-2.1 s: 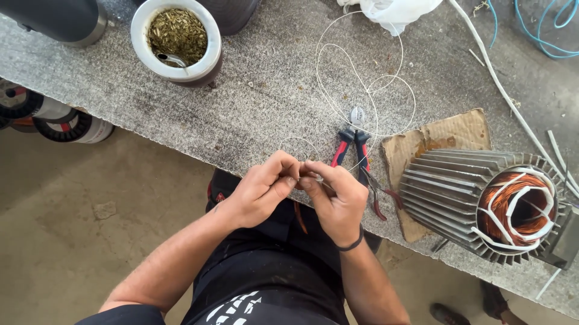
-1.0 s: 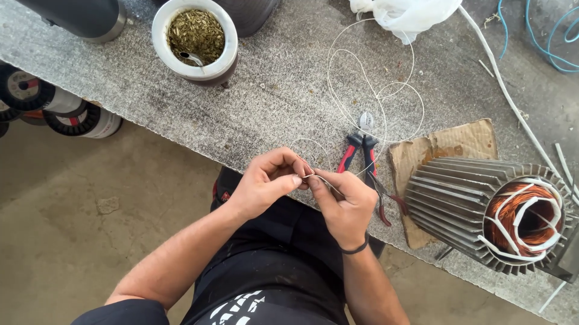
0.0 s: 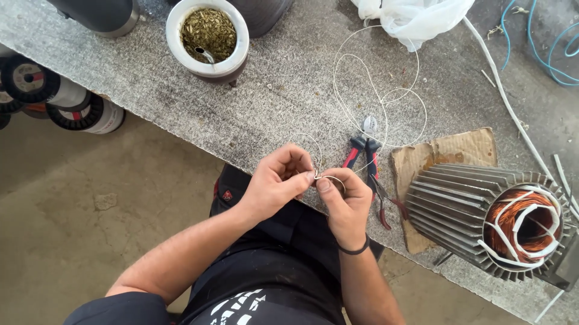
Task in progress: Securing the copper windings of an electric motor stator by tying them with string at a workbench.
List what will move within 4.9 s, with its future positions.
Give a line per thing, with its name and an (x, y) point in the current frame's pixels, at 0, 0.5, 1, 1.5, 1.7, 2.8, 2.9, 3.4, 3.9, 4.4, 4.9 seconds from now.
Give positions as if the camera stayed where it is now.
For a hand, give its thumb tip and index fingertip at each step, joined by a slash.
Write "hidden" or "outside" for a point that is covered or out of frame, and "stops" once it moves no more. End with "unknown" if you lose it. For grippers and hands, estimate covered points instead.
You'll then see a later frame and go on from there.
copper wire needle: (317, 188) (321, 203) (318, 193) (318, 196) (310, 205) (304, 179) (304, 179) (307, 172) (299, 173) (298, 172) hidden
left hand: (312, 175)/(314, 166) (313, 174)/(318, 166) (311, 171)/(314, 164) (313, 174)/(318, 169) (313, 174)/(319, 172) (310, 174)/(315, 169) (311, 172)/(316, 167) (310, 174)/(316, 164) (295, 175)/(300, 172) (284, 177)/(301, 172) (306, 190)/(283, 211)
right hand: (321, 178)/(320, 175) (320, 174)/(318, 173) (327, 174)/(321, 172) (328, 172)/(323, 168) (320, 175)/(322, 168) (322, 173)/(327, 171) (317, 178)/(323, 176) (319, 168)/(319, 167) (324, 166)/(323, 166) (330, 165)/(318, 162) (332, 172)/(335, 207)

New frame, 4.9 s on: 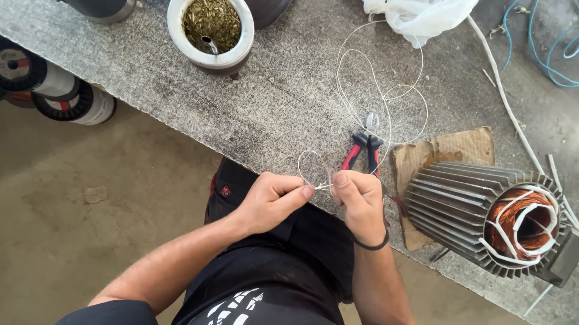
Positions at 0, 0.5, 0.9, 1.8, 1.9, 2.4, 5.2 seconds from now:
white string: (385, 100) (386, 100) (399, 88) (408, 91) (404, 84) (395, 88) (484, 176)
copper wire needle: hidden hidden hidden (324, 177) (335, 178) (321, 189) hidden
left hand: (311, 187)/(288, 208) (307, 194)/(280, 215) (309, 188)/(314, 206) (320, 178)/(319, 175) (317, 180)/(316, 185) (273, 181)/(277, 155) (295, 159)/(297, 165)
right hand: (339, 170)/(340, 205) (351, 170)/(352, 203) (320, 193)/(326, 173) (331, 177)/(333, 180) (353, 177)/(353, 180) (337, 180)/(336, 183) (425, 294)/(419, 288)

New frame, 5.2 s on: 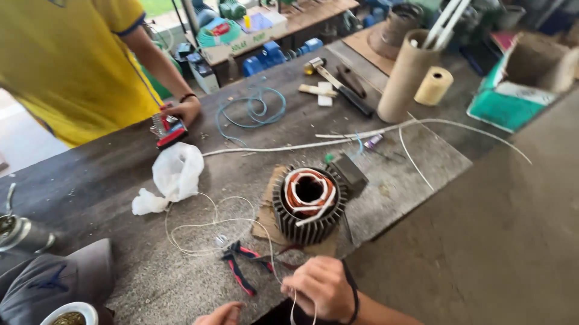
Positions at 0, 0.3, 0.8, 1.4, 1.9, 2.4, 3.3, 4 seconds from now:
white string: (217, 222) (222, 233) (222, 247) (217, 242) (203, 219) (212, 202) (211, 208) (205, 216)
copper wire needle: hidden (328, 260) (368, 272) (375, 205) (337, 156) (337, 162) (335, 166) (319, 157)
left hand: (232, 306)/(241, 306) (222, 324)/(229, 317) (321, 296)/(313, 296) (316, 286)/(310, 290) (287, 230)/(289, 235) (305, 172)/(305, 165) (302, 173)/(304, 163) (271, 198)/(269, 180)
right hand: (283, 287)/(287, 286) (338, 261)/(339, 256) (404, 265)/(403, 263) (385, 206)/(389, 210) (357, 157)/(363, 159) (349, 166)/(354, 168) (338, 168)/(346, 168) (325, 150)/(328, 153)

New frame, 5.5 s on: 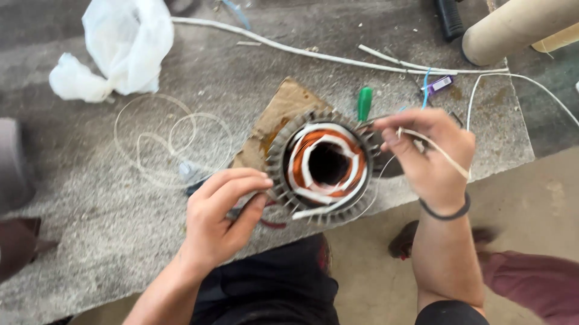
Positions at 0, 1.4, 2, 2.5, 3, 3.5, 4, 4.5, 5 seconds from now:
white string: (172, 153) (212, 122) (175, 137) (172, 142) (213, 122) (175, 134) (166, 150) (170, 152) (159, 156)
copper wire needle: (371, 124) (375, 170) (375, 148) (384, 145) (381, 125) (375, 121) (370, 117) (371, 134) (369, 197)
left hand: (261, 191)/(269, 185) (313, 181)/(312, 159) (298, 186)/(298, 158) (251, 221)/(249, 199) (270, 192)/(268, 175) (304, 169)/(308, 161) (231, 199)/(237, 185) (216, 222)/(224, 211) (334, 194)/(330, 176)
right hand: (384, 129)/(390, 123) (383, 194)/(401, 197) (389, 162)/(394, 158) (402, 153)/(407, 145) (386, 134)/(390, 126) (384, 127)/(380, 124) (389, 120)/(382, 115) (395, 126)/(404, 107) (432, 214)/(447, 193)

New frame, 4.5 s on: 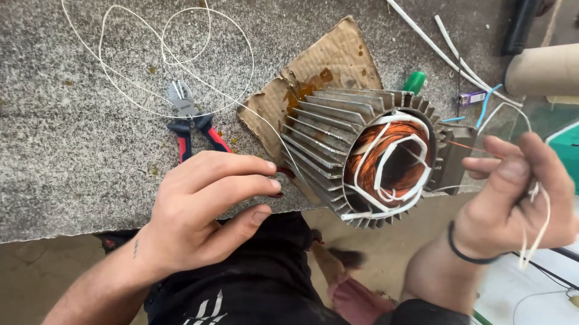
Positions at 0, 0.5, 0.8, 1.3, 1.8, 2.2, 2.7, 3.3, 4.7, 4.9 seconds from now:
white string: (172, 56) (181, 67) (236, 87) (223, 78) (178, 55) (175, 52) (170, 51) (175, 55) (197, 67) (198, 70)
copper wire needle: (470, 148) (478, 236) (466, 239) (460, 226) (476, 165) (461, 163) (448, 153) (449, 160) (454, 163) (470, 166)
left hand: (264, 206)/(274, 190) (470, 235)/(471, 211) (445, 229)/(444, 226) (445, 208)/(434, 201) (300, 171)/(306, 166) (269, 168)/(275, 165) (269, 172)/(275, 168) (269, 178)/(276, 176) (256, 184)/(266, 182) (256, 185)/(263, 183)
right hand: (522, 158)/(533, 136) (523, 268)/(547, 253) (517, 285)/(537, 290) (473, 273)/(502, 281) (466, 212)/(478, 230) (450, 202)/(464, 220) (455, 183)/(480, 199) (438, 188)/(438, 207) (443, 210)/(474, 200) (498, 169)/(518, 183)

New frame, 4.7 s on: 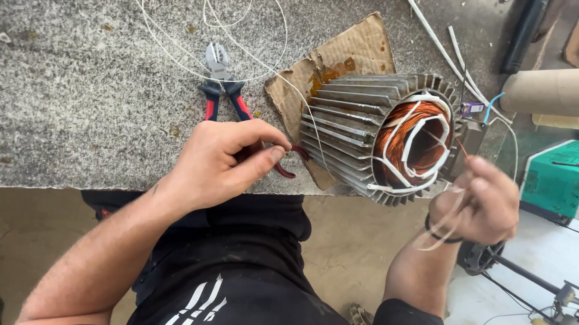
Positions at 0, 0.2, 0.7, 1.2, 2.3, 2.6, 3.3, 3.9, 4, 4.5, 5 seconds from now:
white string: (228, 34) (229, 37) (233, 41) (238, 46) (354, 35) outside outside outside outside (374, 9) (294, 16)
copper wire needle: (463, 150) (479, 152) (470, 140) (467, 139) hidden hidden hidden (479, 141) (489, 127) (508, 141) hidden
left hand: (279, 150)/(287, 149) (277, 152)/(284, 151) (277, 154)/(286, 152) (272, 154)/(279, 153) (411, 140)/(405, 146) (444, 141)/(435, 151) (447, 136)/(437, 141) (497, 163)/(472, 158) (512, 155)/(491, 158) (513, 134)/(496, 132) (481, 129)/(460, 131)
right hand: (450, 193)/(478, 185) (505, 155)/(521, 169) (506, 162)/(519, 175) (485, 147)/(506, 153) (490, 143)/(488, 138) (504, 145)/(497, 136) (455, 165)/(455, 160) (472, 171)/(471, 162) (475, 192)/(473, 178) (450, 160)/(455, 145) (420, 145)/(424, 171)

